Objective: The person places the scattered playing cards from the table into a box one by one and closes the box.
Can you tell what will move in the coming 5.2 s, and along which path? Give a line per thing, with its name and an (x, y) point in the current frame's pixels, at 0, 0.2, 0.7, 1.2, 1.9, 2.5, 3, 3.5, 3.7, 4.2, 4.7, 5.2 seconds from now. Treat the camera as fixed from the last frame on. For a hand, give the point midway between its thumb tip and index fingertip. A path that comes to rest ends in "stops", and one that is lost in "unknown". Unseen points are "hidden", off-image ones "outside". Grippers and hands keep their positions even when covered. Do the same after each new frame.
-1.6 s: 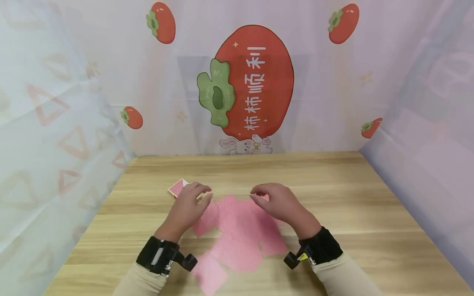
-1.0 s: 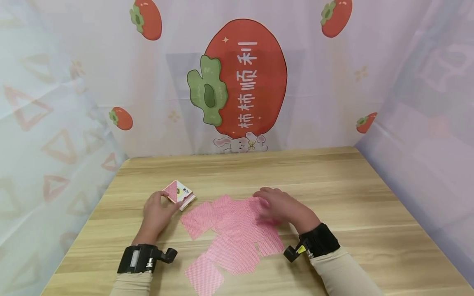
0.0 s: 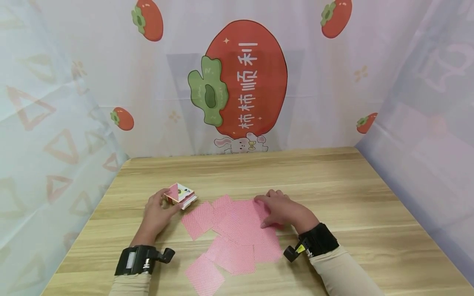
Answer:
playing card box: (180, 195) (177, 196) (172, 194) (178, 198) (178, 193) (180, 191) (182, 192) (184, 192) (188, 193) (197, 193) stops
pink-backed playing card: (267, 215) (268, 215) (270, 215) (274, 215) (276, 214) (276, 211) (271, 211) (253, 193) (245, 195) (229, 202) (227, 207) (224, 209)
left hand: (170, 198) (166, 197) (161, 197) (173, 199) (176, 199) (177, 200) (179, 201) (182, 202) (186, 202) (197, 204) stops
right hand: (254, 215) (255, 215) (257, 213) (266, 214) (266, 210) (269, 209) (266, 200) (254, 190) (249, 191) (237, 202) (234, 209) (231, 211)

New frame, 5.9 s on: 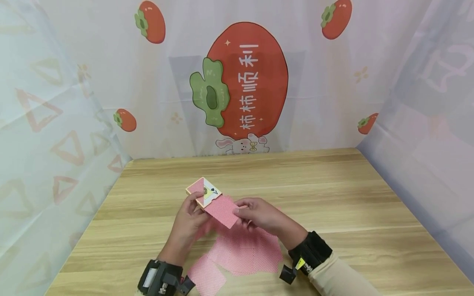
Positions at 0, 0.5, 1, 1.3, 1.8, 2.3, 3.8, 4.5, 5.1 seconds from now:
playing card box: (204, 192) (206, 192) (221, 199) (220, 198) (209, 195) (201, 192) (200, 182) (196, 186) (196, 187)
pink-backed playing card: hidden hidden hidden hidden hidden hidden (258, 226) (262, 236) (263, 236)
left hand: (203, 203) (206, 206) (219, 211) (219, 212) (208, 207) (200, 204) (199, 193) (195, 196) (195, 197)
right hand: (229, 211) (225, 209) (229, 203) (231, 203) (250, 191) (250, 203) (250, 229) (263, 232) (260, 233)

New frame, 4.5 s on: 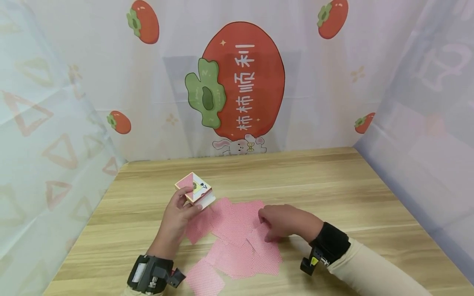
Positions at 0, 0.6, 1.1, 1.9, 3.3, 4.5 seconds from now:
playing card box: (193, 188) (193, 189) (194, 190) (198, 193) (205, 193) (202, 191)
pink-backed playing card: (260, 238) (261, 238) (268, 241) (255, 207) (223, 206) (216, 204)
left hand: (192, 198) (192, 200) (193, 201) (197, 204) (208, 204) (204, 203)
right hand: (261, 234) (258, 235) (264, 245) (250, 213) (219, 210) (211, 207)

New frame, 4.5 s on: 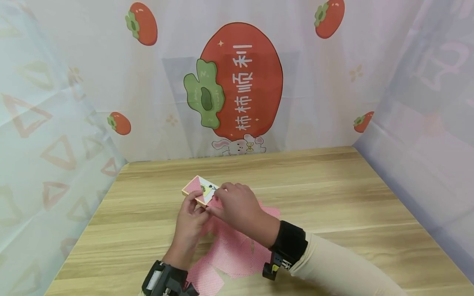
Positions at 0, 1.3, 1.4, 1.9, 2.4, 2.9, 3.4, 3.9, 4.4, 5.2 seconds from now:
playing card box: (201, 191) (202, 189) (203, 189) (198, 190) (195, 195) stops
left hand: (203, 202) (205, 202) (206, 202) (199, 203) (195, 208) (192, 211) stops
right hand: (210, 207) (209, 207) (211, 206) (233, 210) (270, 229) (273, 230) (268, 224) (269, 226) stops

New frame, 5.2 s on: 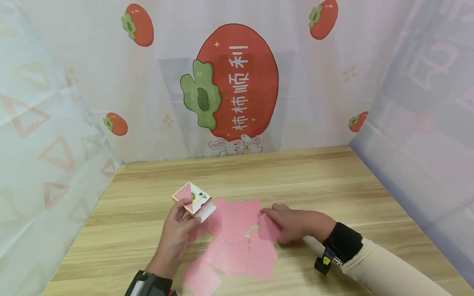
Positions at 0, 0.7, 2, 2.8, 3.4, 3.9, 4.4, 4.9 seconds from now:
pink-backed playing card: (272, 224) (274, 213) (242, 208) (222, 210) (217, 212) (214, 212) (211, 213) (212, 216)
pink-backed playing card: (269, 231) (272, 245) stops
right hand: (267, 227) (266, 214) (237, 216) (218, 217) (213, 214) (211, 214) (207, 219) (209, 223)

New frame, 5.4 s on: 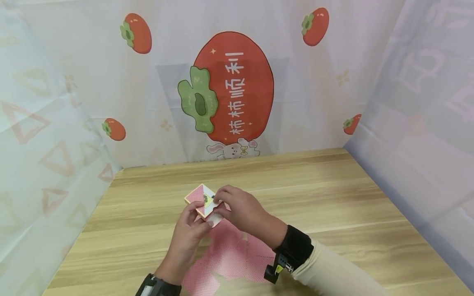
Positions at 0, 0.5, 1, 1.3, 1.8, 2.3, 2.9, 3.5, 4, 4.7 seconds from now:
playing card box: (204, 201) (200, 201) (192, 202) (191, 202) (191, 203) (192, 203) stops
pink-backed playing card: (267, 246) (267, 246) (267, 246) (267, 246) (267, 245) (270, 242) (266, 242) (263, 241) (256, 234) (235, 219)
left hand: (203, 215) (200, 214) (192, 215) (190, 216) (191, 216) (191, 216) stops
right hand: (211, 211) (219, 207) (249, 213) (262, 224) (265, 243) (264, 242) (264, 244) (258, 244) (253, 235) (232, 229)

